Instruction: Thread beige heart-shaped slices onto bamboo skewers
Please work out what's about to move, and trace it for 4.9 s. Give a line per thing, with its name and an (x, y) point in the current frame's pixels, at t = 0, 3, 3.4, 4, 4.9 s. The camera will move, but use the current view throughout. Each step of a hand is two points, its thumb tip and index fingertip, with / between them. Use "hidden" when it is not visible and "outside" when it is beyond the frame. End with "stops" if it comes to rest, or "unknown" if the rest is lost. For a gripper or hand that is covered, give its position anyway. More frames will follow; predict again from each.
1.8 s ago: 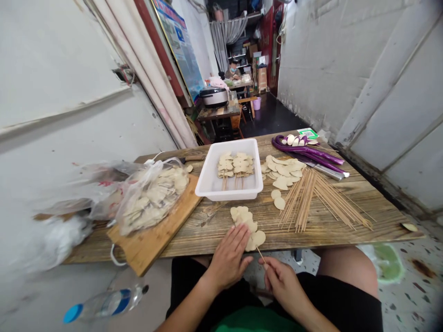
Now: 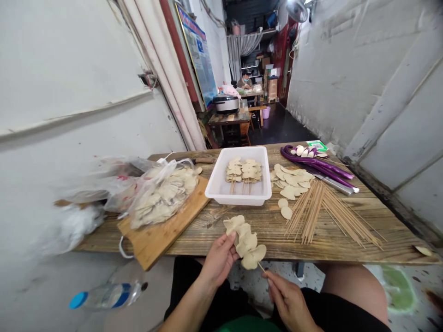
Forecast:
bamboo skewer full of beige slices: (246, 243) (251, 170) stops
large beige heart-shaped slice: hidden hidden hidden (281, 186) (260, 216)
left hand: (236, 232)/(243, 232) (226, 234)/(223, 243) (277, 228)/(283, 223) (289, 193)/(284, 190) (261, 217)/(260, 212)

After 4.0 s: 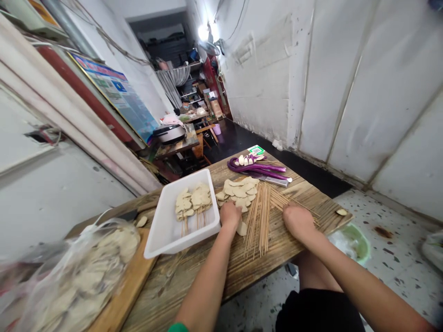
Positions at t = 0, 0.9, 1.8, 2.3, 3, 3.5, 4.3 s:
bamboo skewer: hidden (305, 205) (230, 270) (230, 270) (227, 271) (225, 272) (224, 277)
large beige heart-shaped slice: (232, 202) (210, 250) (200, 257) stops
left hand: (240, 207)/(236, 204) (210, 251)/(212, 243) (198, 259)/(198, 248) (200, 260)/(200, 249) (200, 260)/(199, 249) (200, 261)/(199, 249) (196, 260)/(195, 248)
right hand: (283, 213)/(286, 214) (319, 227)/(312, 222) (262, 287)/(250, 277) (262, 287)/(250, 278) (258, 288)/(245, 278) (251, 288)/(239, 279) (249, 295)/(237, 290)

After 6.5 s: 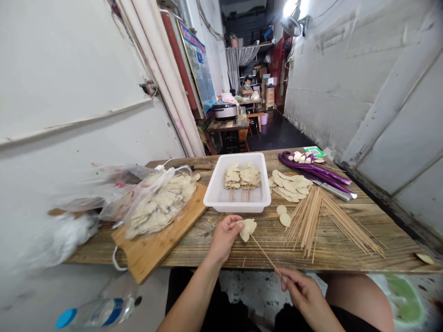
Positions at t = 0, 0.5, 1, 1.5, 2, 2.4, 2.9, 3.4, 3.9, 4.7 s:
bamboo skewer: (264, 252) (265, 252) (267, 253) (260, 248) (258, 248) (279, 243) (344, 246) (345, 250) (338, 251) (257, 270)
large beige heart-shaped slice: (247, 229) (249, 229) (251, 229) (252, 231) (253, 233) (289, 251) (346, 252) (349, 257) (343, 261) (266, 287)
rounded beige slice: hidden hidden hidden hidden hidden hidden hidden (291, 185) (305, 219) (239, 238)
left hand: (245, 223)/(241, 219) (246, 225)/(241, 220) (248, 225)/(244, 222) (247, 224)/(247, 220) (254, 228)/(251, 223) (291, 246)/(284, 240) (307, 206)/(303, 195) (300, 192)/(293, 194) (295, 211)/(295, 212) (232, 246)/(235, 236)
right hand: (283, 275)/(273, 273) (286, 276)/(275, 273) (285, 276)/(275, 272) (276, 269)/(266, 268) (277, 275)/(266, 276) (297, 276)/(285, 274) (355, 270)/(339, 262) (362, 275)/(342, 268) (354, 279)/(336, 268) (275, 297)/(278, 315)

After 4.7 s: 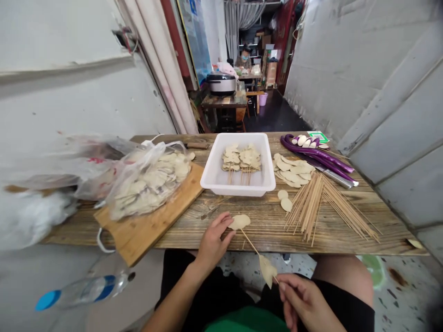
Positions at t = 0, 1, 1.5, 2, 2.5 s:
bamboo skewer: (258, 254) (259, 254) (259, 252) (257, 251) (251, 248)
large beige heart-shaped slice: (267, 270) (271, 273) (271, 271) (268, 269) (259, 261)
left hand: (232, 230)/(235, 220) (234, 225)/(237, 215) (236, 226)/(237, 210) (237, 228)/(237, 212) (236, 224)/(235, 214)
right hand: (278, 280)/(277, 295) (280, 285)/(280, 304) (279, 282)/(282, 303) (275, 280)/(277, 298) (268, 274)/(261, 277)

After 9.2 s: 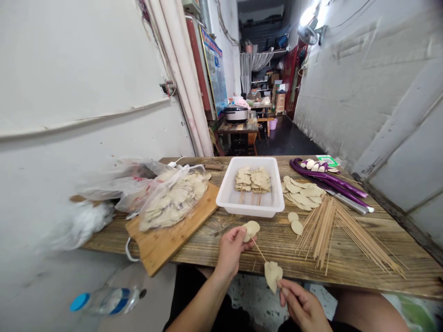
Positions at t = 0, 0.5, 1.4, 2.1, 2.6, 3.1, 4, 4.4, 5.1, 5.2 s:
bamboo skewer: (265, 260) (266, 259) (265, 244) (271, 250) (272, 249) (274, 255) (270, 246) (283, 250) (267, 259) (267, 260)
large beige heart-shaped slice: (273, 275) (274, 274) (273, 257) (274, 255) (277, 259) (275, 256) (284, 259) (288, 260) (275, 270) (275, 270)
rounded beige slice: (251, 230) (253, 231) (268, 237) (270, 239) hidden hidden (264, 238) (277, 245) (260, 256) (260, 257)
oval beige slice: hidden hidden hidden hidden hidden (303, 198) (315, 211) (256, 237) (233, 244) (234, 244)
left hand: (248, 227)/(251, 228) (251, 230)/(253, 228) (263, 239)/(266, 235) (269, 261)/(277, 242) (306, 211)/(311, 207) (306, 204)/(305, 204) (315, 208)/(315, 212) (250, 238)/(254, 237) (233, 253)/(228, 251) (232, 252)/(230, 249)
right hand: (281, 288)/(272, 288) (283, 289)/(274, 286) (284, 275)/(275, 267) (296, 285)/(284, 274) (293, 284)/(285, 275) (293, 285)/(284, 274) (295, 277)/(282, 268) (309, 288)/(300, 277) (301, 294)/(289, 284) (301, 295)/(290, 285)

